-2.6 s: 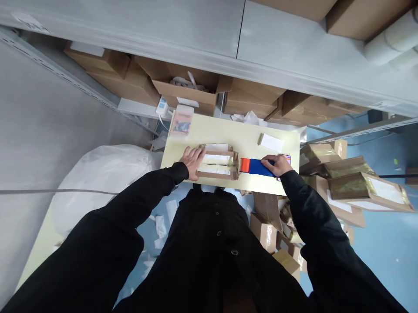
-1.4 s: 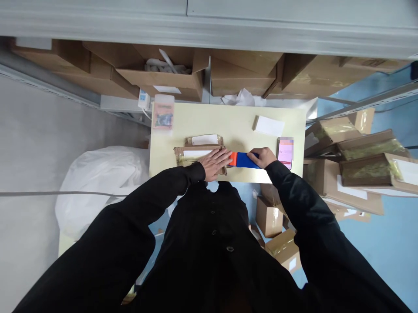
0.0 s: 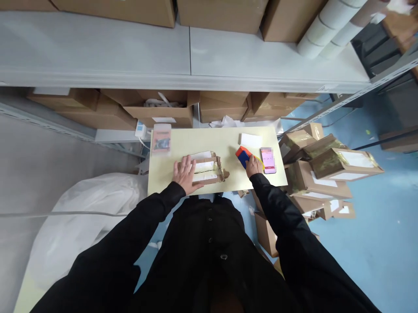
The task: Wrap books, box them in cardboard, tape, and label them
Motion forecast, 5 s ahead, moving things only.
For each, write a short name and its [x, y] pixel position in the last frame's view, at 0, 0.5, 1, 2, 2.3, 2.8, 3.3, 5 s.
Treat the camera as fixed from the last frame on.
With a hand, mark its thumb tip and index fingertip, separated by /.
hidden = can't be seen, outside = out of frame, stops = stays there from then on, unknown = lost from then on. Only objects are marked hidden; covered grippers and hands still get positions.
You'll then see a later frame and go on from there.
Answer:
small cardboard box with white labels: [203, 170] [199, 171] [202, 168] [202, 164] [203, 170] [203, 164] [210, 157] [207, 156]
left hand: [205, 186]/[199, 162] [192, 188]/[182, 167] [185, 176]/[179, 164] [188, 174]/[182, 164] [195, 172]/[183, 163] [179, 165]/[173, 152] [203, 166]/[199, 150] unknown
right hand: [247, 161]/[250, 156] [213, 181]/[212, 169] [220, 168]/[223, 158] [221, 168]/[221, 156] [222, 160]/[227, 154] [213, 167]/[210, 163] [213, 167]/[213, 144] [215, 172]/[222, 146]

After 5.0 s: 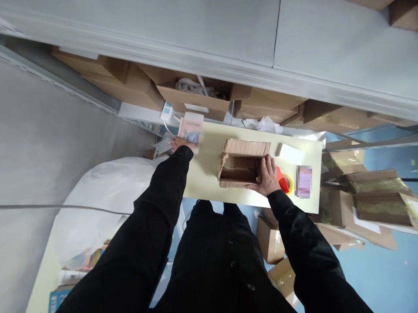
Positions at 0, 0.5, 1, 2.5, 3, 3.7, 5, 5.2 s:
small cardboard box with white labels: [242, 165] [242, 165] [244, 179] [241, 171] [239, 173] [239, 173] [233, 185] [233, 185]
blue and orange tape dispenser: [283, 182] [283, 182] [283, 182] [283, 182] [283, 182] [279, 182] [262, 182] [263, 182]
pink wrapped book: hidden [182, 127] [256, 166] [241, 165] hidden hidden hidden hidden
right hand: [247, 185]/[264, 159] [245, 184]/[261, 158] [252, 181]/[282, 157] [260, 186]/[259, 174] [259, 168]/[263, 151] [268, 185]/[275, 179] [269, 177]/[276, 184] [271, 177]/[276, 185]

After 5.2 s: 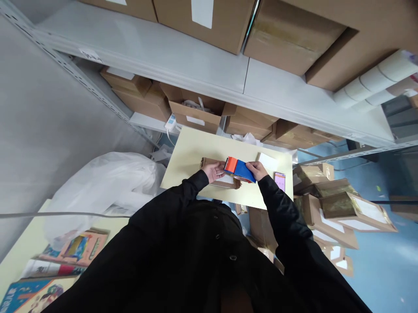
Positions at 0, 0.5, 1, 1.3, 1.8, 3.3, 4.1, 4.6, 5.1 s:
blue and orange tape dispenser: [240, 170] [240, 167] [245, 175] [246, 176] [250, 176] [259, 180] [266, 177] [261, 181] [261, 182]
left hand: [221, 161]/[223, 164] [205, 157]/[202, 158] [203, 166]/[201, 166] [206, 167]/[197, 156] [214, 185]/[222, 163] [237, 190]/[244, 181] [240, 190]/[246, 166] [205, 172]/[202, 166] [204, 183]/[204, 171]
right hand: [245, 164]/[250, 173] [243, 161]/[251, 170] [247, 171]/[254, 179] [248, 171]/[255, 180] [253, 173]/[259, 180] [249, 174]/[254, 175] [266, 183]/[268, 182] [252, 190]/[261, 178] [228, 183]/[237, 172]

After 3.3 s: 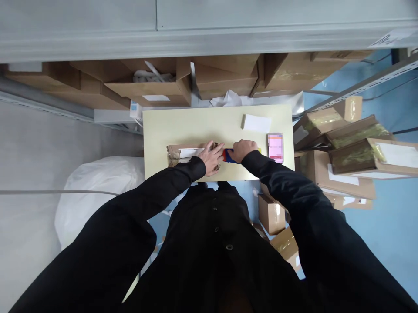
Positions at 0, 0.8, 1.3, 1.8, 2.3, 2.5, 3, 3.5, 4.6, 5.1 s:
small cardboard box with white labels: [193, 158] [191, 158] [193, 158] [192, 157] [196, 158] [196, 155] [194, 151] [189, 147] [198, 148] [192, 156]
blue and orange tape dispenser: [238, 156] [251, 147] [246, 152] [247, 153] [247, 153] [247, 153] [247, 153] [249, 152] [243, 171] [223, 179]
left hand: [218, 171]/[224, 158] [216, 173]/[220, 143] [173, 162]/[173, 153] [181, 172]/[178, 158] [178, 161]/[174, 151] [177, 158]/[175, 150] [180, 157]/[177, 150] [216, 155]/[216, 141] [218, 135]/[214, 134] [210, 146]/[214, 137]
right hand: [228, 150]/[236, 148] [252, 153]/[257, 150] [238, 164]/[248, 148] [204, 167]/[212, 151] [214, 155]/[217, 147] [214, 157]/[216, 145] [212, 147]/[214, 143] [239, 160]/[247, 158] [245, 163]/[241, 173] [225, 175]/[221, 179]

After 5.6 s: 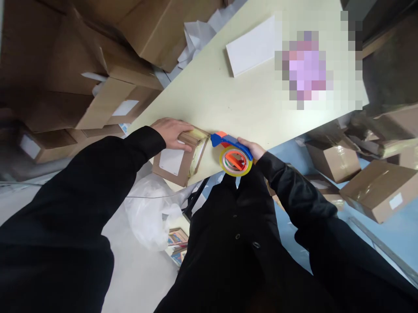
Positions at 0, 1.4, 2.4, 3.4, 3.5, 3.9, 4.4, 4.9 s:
small cardboard box with white labels: [179, 157] [187, 138] [183, 139] [197, 142] [198, 142] [195, 147] [166, 125] [172, 129]
blue and orange tape dispenser: [233, 154] [239, 128] [225, 117] [221, 115] [230, 123] [246, 174] [219, 110] [225, 155]
left hand: [191, 148]/[193, 131] [191, 132]/[186, 101] [195, 136]/[190, 103] [200, 125]/[189, 90] [201, 125]/[189, 93] [198, 125]/[189, 110] [202, 143]/[191, 101] [203, 140]/[179, 102]
right hand: [237, 137]/[228, 145] [240, 109]/[238, 118] [225, 96]/[221, 108] [220, 89]/[217, 94] [228, 97]/[225, 101] [249, 159]/[242, 162] [219, 90]/[216, 97] [230, 141]/[224, 146]

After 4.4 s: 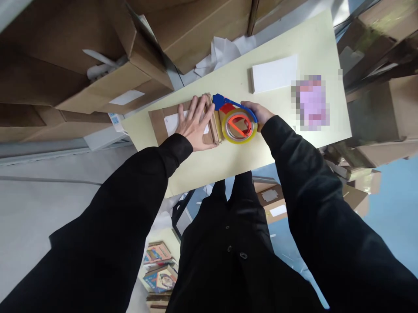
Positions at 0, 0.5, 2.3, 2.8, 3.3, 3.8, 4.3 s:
small cardboard box with white labels: [185, 124] [188, 129] [203, 137] [202, 155] [205, 153] [203, 153] [217, 142]
blue and orange tape dispenser: [236, 119] [235, 163] hidden hidden hidden hidden hidden
left hand: [217, 148]/[216, 106] [217, 146]/[203, 104] [214, 164]/[211, 130] [211, 175]/[204, 152] [189, 166]/[173, 157] [200, 180]/[189, 167] [197, 152]/[190, 147]
right hand: [241, 101]/[236, 108] [242, 151]/[235, 154] unknown

